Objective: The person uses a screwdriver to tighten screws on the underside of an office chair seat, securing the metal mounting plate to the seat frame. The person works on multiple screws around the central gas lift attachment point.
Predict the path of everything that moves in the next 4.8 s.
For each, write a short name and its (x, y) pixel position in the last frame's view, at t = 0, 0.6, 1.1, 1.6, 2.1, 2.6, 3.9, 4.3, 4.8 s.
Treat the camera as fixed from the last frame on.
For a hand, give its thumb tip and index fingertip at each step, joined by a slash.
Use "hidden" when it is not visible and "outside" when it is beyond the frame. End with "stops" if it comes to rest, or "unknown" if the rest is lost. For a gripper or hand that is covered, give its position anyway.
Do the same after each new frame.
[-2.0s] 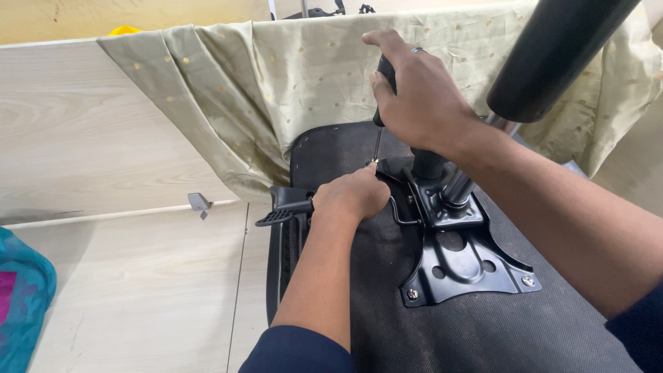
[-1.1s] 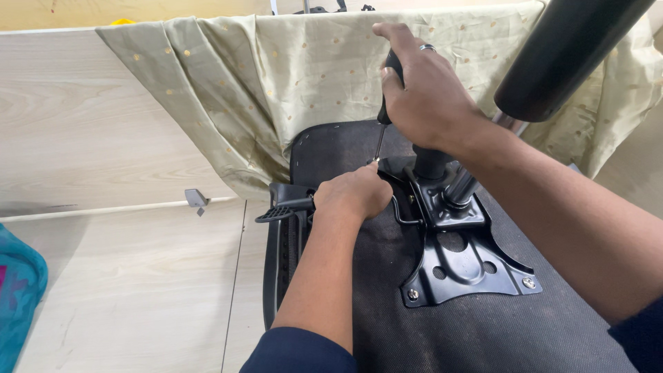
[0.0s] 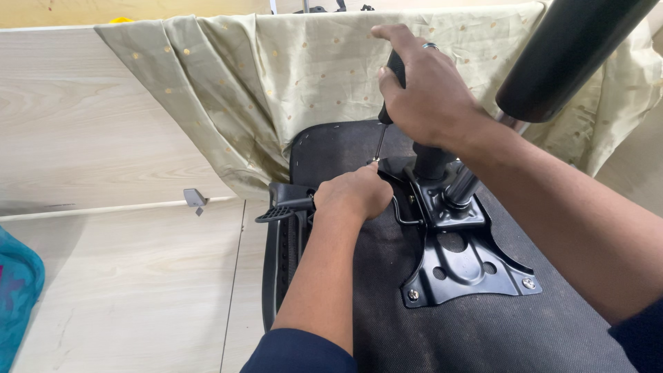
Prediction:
left hand: (368, 191)/(370, 163) (369, 191)/(371, 164) (368, 190)/(369, 164) (368, 188)/(369, 163) (368, 187)/(370, 166) (369, 188)/(370, 163) (370, 187)/(366, 180) (370, 187)/(365, 180) (370, 188)/(366, 168)
right hand: (379, 70)/(378, 25) (380, 75)/(375, 33) (377, 71)/(372, 27) (388, 69)/(379, 24) (388, 75)/(383, 55) (391, 85)/(401, 78) (391, 79)/(404, 78) (395, 82)/(407, 80) (395, 87)/(401, 70)

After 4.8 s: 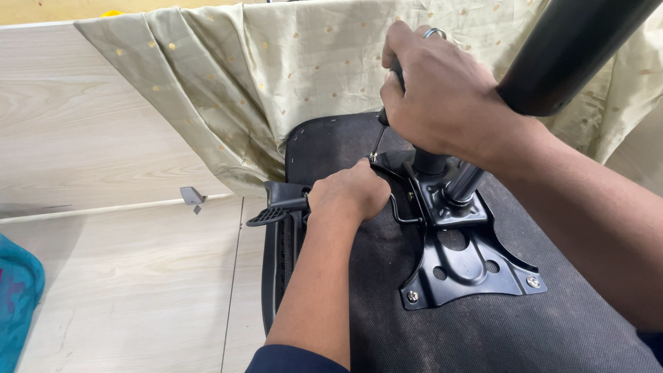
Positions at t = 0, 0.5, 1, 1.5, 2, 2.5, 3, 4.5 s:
right hand: (389, 77)/(395, 58) (385, 77)/(394, 70) (389, 79)/(401, 72) (392, 82)/(399, 63) (384, 74)/(395, 60) (387, 75)/(403, 62) (390, 76)/(402, 61) (392, 85)/(398, 67)

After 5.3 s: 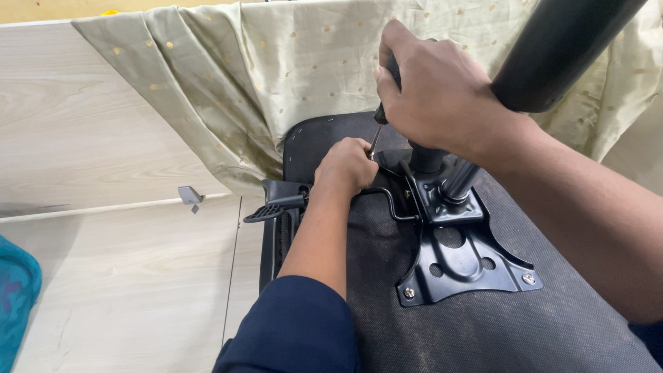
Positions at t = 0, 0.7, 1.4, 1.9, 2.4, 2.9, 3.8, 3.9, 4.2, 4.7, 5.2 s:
left hand: (366, 167)/(373, 154) (362, 172)/(372, 150) (363, 171)/(366, 145) (361, 174)/(369, 147) (365, 170)/(357, 148) (360, 172)/(365, 147) (361, 170)/(367, 146) (360, 172)/(365, 144) (361, 173)/(365, 143) (365, 170)/(347, 146) (365, 172)/(362, 151)

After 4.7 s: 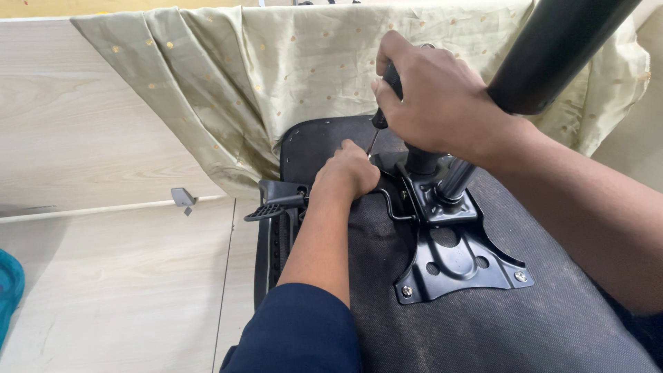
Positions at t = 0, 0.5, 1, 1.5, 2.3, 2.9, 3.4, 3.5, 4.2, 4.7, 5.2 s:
left hand: (364, 171)/(346, 147) (364, 173)/(360, 153) (363, 173)/(364, 149) (361, 175)/(365, 148) (364, 177)/(361, 146) (363, 177)/(359, 150) (362, 178)/(363, 149) (362, 178)/(363, 149) (363, 170)/(371, 175) (369, 169)/(375, 161) (370, 162)/(369, 176)
right hand: (380, 85)/(389, 69) (382, 85)/(383, 60) (382, 83)/(392, 72) (382, 83)/(388, 71) (386, 90)/(388, 64) (385, 83)/(396, 71) (380, 92)/(387, 63) (383, 90)/(382, 64) (379, 85)/(382, 58) (381, 87)/(382, 59) (378, 75)/(376, 53)

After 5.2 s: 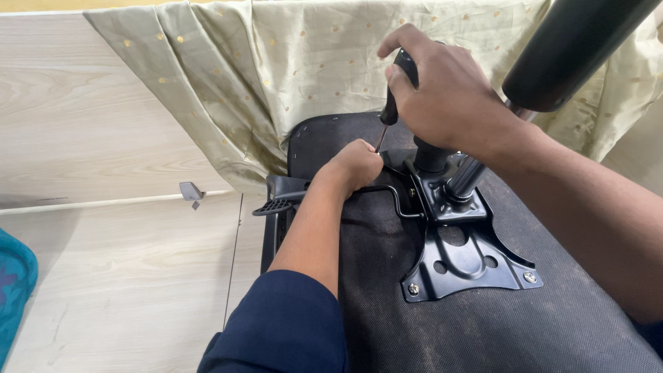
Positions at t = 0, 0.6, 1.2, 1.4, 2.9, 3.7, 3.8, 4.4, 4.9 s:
left hand: (378, 160)/(377, 174) (371, 166)/(380, 154) (370, 169)/(377, 168) (370, 168)/(378, 160) (373, 170)/(377, 149) (372, 169)/(367, 149) (373, 170)/(368, 151) (371, 172)/(372, 150) (370, 171)/(358, 149)
right hand: (388, 71)/(386, 50) (385, 70)/(384, 35) (391, 82)/(390, 48) (387, 81)/(386, 44) (384, 76)/(383, 68) (388, 81)/(385, 54) (388, 81)/(385, 51) (390, 81)/(383, 64) (388, 76)/(388, 72)

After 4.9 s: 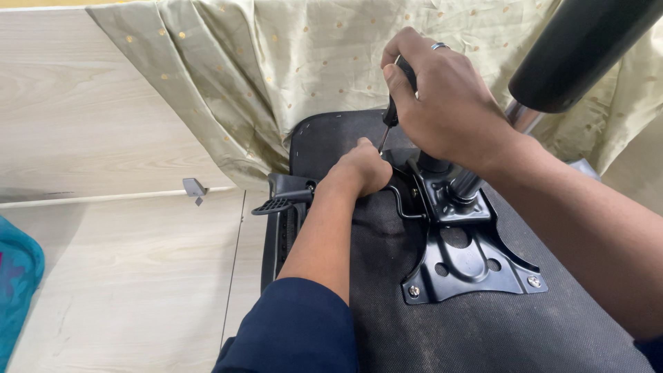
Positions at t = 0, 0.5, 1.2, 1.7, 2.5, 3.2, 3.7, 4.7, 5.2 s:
left hand: (373, 168)/(361, 146) (372, 170)/(369, 148) (373, 170)/(376, 146) (372, 170)/(369, 150) (373, 171)/(375, 146) (371, 172)/(374, 147) (373, 170)/(370, 145) (371, 169)/(364, 149) (371, 170)/(372, 148)
right hand: (391, 72)/(391, 67) (392, 79)/(386, 44) (389, 75)/(385, 37) (396, 74)/(389, 43) (389, 78)/(383, 48) (394, 80)/(386, 48) (386, 74)/(383, 24) (389, 76)/(385, 43) (390, 68)/(385, 15)

